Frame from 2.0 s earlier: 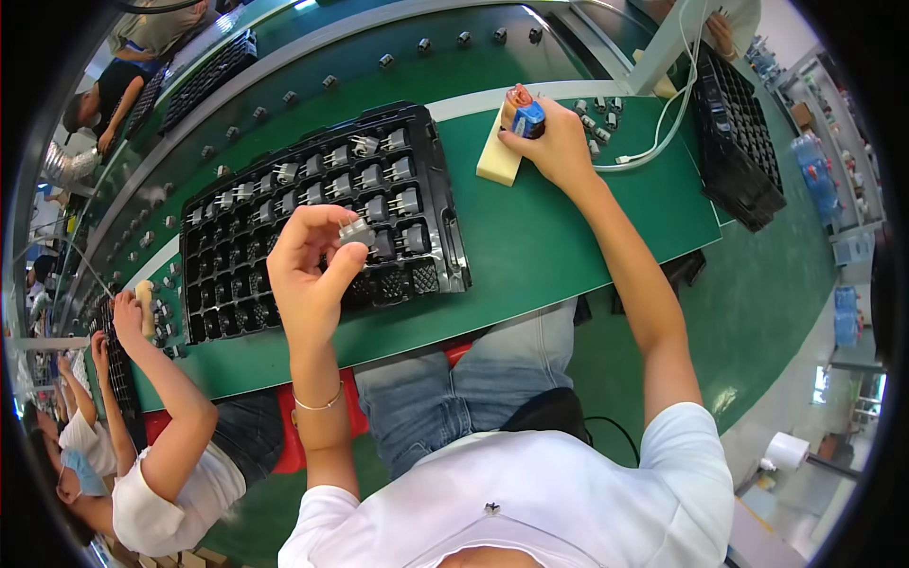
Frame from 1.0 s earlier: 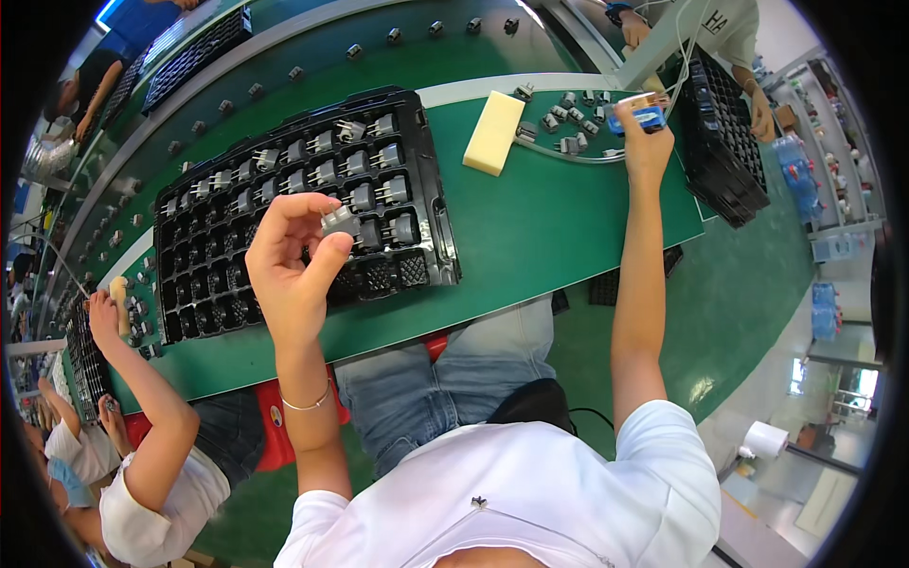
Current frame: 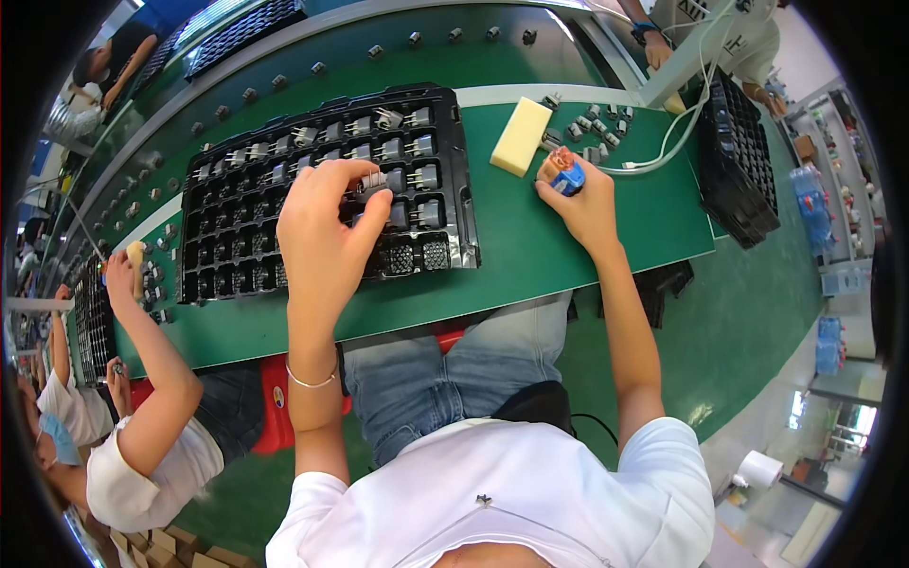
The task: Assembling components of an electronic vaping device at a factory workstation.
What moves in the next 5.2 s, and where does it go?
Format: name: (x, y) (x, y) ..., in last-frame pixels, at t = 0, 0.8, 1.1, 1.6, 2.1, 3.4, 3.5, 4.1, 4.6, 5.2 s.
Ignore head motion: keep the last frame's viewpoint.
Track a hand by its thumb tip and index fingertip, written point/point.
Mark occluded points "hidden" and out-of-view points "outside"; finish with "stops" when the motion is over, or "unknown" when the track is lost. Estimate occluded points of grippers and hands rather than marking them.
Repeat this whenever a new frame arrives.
blue and amber vape device: (562, 172) (532, 212) (456, 158) (460, 136) (485, 122) (501, 124) (501, 125) (496, 129) (521, 151) (578, 252)
white charging cable: (646, 162) (646, 162) (667, 132) (655, 141) (678, 146) (678, 131) (682, 135) (683, 141) (632, 256) (660, 163)
small grey pronged component: (372, 186) (335, 183) stops
left hand: (386, 194)/(372, 173) (515, 239)/(512, 173) (450, 181)/(467, 149) (456, 152)/(468, 123) (499, 136)/(484, 107) (516, 136)/(493, 111) (517, 136)/(494, 112) (511, 143)/(492, 117) (537, 173)/(523, 141) (574, 275)/(579, 231)
right hand: (543, 183)/(555, 165) (616, 156)/(597, 148) (632, 161)/(634, 151) (614, 132)/(615, 119) (559, 175)/(568, 166) (609, 135)/(616, 125) (615, 138)/(621, 128) (667, 149)/(671, 133) (651, 221)/(644, 239) (687, 143)/(655, 121)

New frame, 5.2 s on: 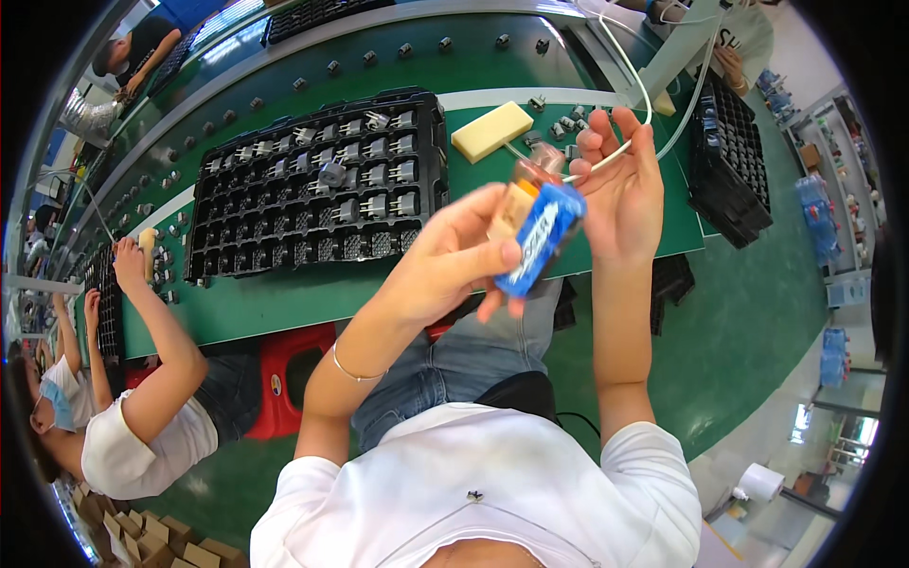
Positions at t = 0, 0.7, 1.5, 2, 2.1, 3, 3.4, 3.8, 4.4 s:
blue and amber vape device: (534, 227) (501, 230) (441, 161) (422, 164) (418, 164) (414, 170) (428, 162) (420, 141) (506, 119)
white charging cable: (622, 149) (596, 155) (631, 176) (617, 180) (611, 180) (591, 173) (589, 179) (572, 223) (550, 188)
small grey pronged component: (332, 173) (332, 173) (332, 173) (332, 173) (332, 173) (332, 173) (332, 173) (332, 173) (374, 160)
left hand: (525, 245)/(540, 211) (460, 243)/(526, 223) (426, 169)/(458, 143) (407, 171)/(423, 134) (403, 172)/(418, 132) (408, 187)/(410, 141) (420, 180)/(416, 142) (400, 152)/(415, 105) (420, 145)/(384, 94)
right hand: (653, 131)/(617, 110) (635, 140)/(584, 130) (537, 206)/(531, 176) (520, 223)/(517, 201) (513, 223)/(514, 205) (507, 225)/(505, 206) (506, 222)/(508, 207) (518, 204)/(508, 169) (484, 137)/(472, 126)

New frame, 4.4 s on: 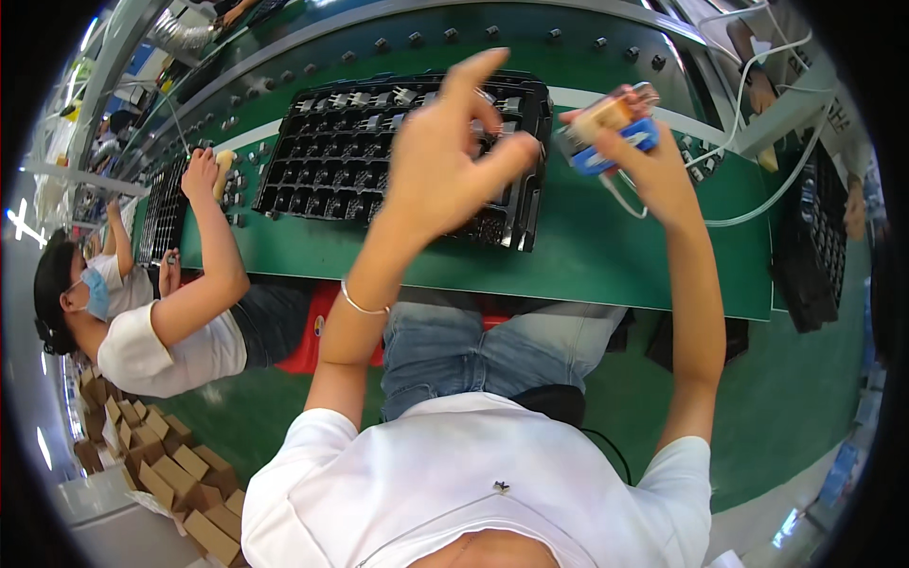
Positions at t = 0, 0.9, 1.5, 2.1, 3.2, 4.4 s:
blue and amber vape device: (614, 131) (633, 118) (628, 121) (610, 122) (591, 51) (579, 125)
white charging cable: (642, 216) (694, 172) (696, 195) (685, 191) (688, 150) (667, 184)
small grey pronged component: (571, 141) (586, 115) hidden hidden hidden (532, 37)
small grey pronged component: (467, 139) (564, 135) (453, 128) (467, 145) (468, 114) (521, 131)
left hand: (520, 136)/(490, 74) (566, 167)/(548, 129) (461, 141)/(460, 119) (466, 157)/(467, 132) (469, 129)/(479, 102) (532, 152)/(510, 141)
right hand: (587, 144)/(577, 129) (617, 109)/(605, 85) (608, 120)/(628, 106) (591, 134)/(612, 119) (580, 66)/(594, 62) (560, 121)/(546, 119)

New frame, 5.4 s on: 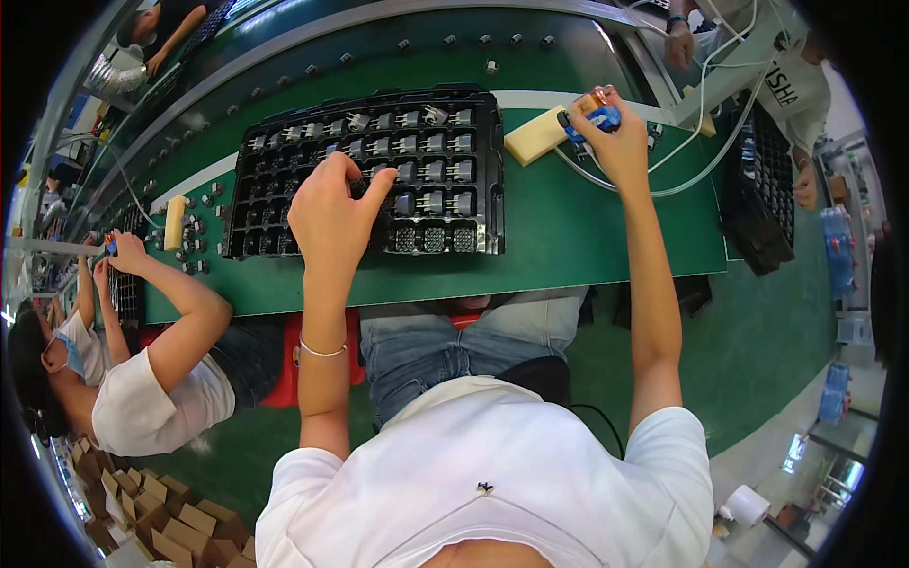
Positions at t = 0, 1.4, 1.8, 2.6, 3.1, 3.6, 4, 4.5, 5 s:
blue and amber vape device: (592, 118) (555, 104) (528, 54) (513, 137) (582, 125) (557, 123) (558, 121) (535, 55) (545, 91)
white charging cable: (656, 166) (637, 176) (632, 138) (596, 163) (651, 182) (633, 179) (632, 176) (630, 142) (632, 146)
small grey pronged component: (565, 121) hidden hidden (493, 57) stops
small grey pronged component: hidden (376, 148) (423, 125) (462, 139) hidden hidden hidden hidden hidden
small grey pronged component: hidden hidden hidden hidden hidden hidden (325, 138) (390, 138) (471, 124)
left hand: (392, 175)/(353, 185) (377, 167)/(360, 156) (420, 142)/(432, 131) (483, 179)/(463, 148) (340, 147)/(305, 165) (329, 150)/(304, 164) (327, 139)/(313, 143) (386, 145)/(388, 124) (472, 134)/(462, 119)
right hand: (571, 116)/(586, 100) (536, 113)/(552, 95) (519, 68)/(529, 55) (497, 142)/(484, 127) (560, 123)/(576, 110) (540, 132)/(561, 121) (540, 130)/(559, 114) (524, 66)/(538, 55) (532, 84)/(518, 81)

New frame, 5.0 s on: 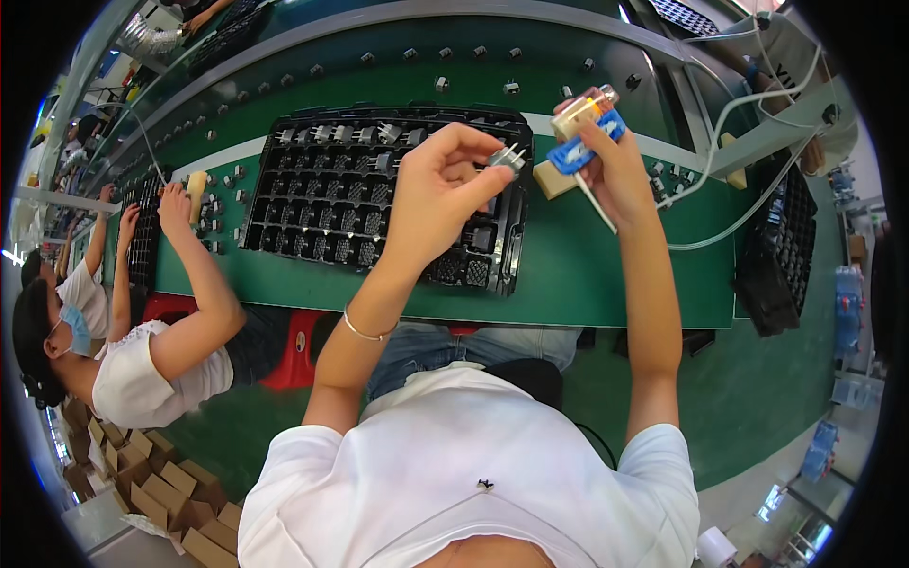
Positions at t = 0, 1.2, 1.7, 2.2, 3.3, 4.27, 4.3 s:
blue and amber vape device: (587, 131) (598, 163) (596, 161) (605, 160) (591, 160) (585, 86) (584, 80)
white charging cable: (663, 203) (664, 237) (659, 236) (664, 236) (659, 222) (661, 191) (662, 189)
left hand: (507, 173)/(498, 153) (460, 232)/(419, 223) (451, 228)/(411, 224) (436, 195)/(400, 194) (456, 204)/(442, 184) (443, 200)/(442, 180) (444, 200)/(443, 180)
right hand: (575, 123)/(561, 114) (578, 167)/(600, 152) (578, 167)/(601, 151) (583, 166)/(607, 152) (578, 168)/(596, 158) (571, 101)/(585, 91) (571, 97)/(584, 87)

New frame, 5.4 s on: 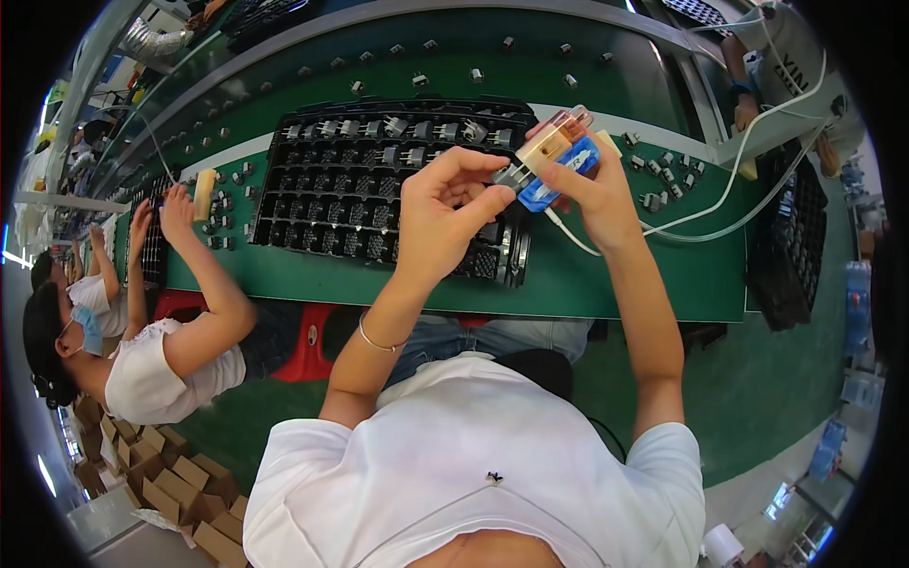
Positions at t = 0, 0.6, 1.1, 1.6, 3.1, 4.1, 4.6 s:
blue and amber vape device: (557, 156) (557, 186) (615, 151) (601, 152) (558, 159) (623, 146) (599, 149)
white charging cable: (649, 231) (644, 231) (679, 227) (667, 220) (649, 234) (683, 223) (668, 223)
small grey pronged component: (508, 179) (517, 200) hidden hidden (560, 82) stops
small grey pronged component: hidden hidden (425, 219) (423, 198) (508, 179) (598, 152) hidden
small grey pronged component: hidden hidden (457, 226) (457, 226) hidden hidden (456, 205)
left hand: (509, 194)/(501, 165) (512, 216)/(492, 193) (443, 225)/(400, 228) (430, 206)/(408, 197) (508, 185)/(498, 164) (464, 228)/(418, 231) (452, 216)/(435, 206)
right hand: (540, 169)/(535, 136) (553, 196)/(538, 166) (596, 153)/(616, 144) (584, 161)/(605, 139) (539, 176)/(537, 138) (604, 153)/(628, 131) (586, 160)/(602, 137)

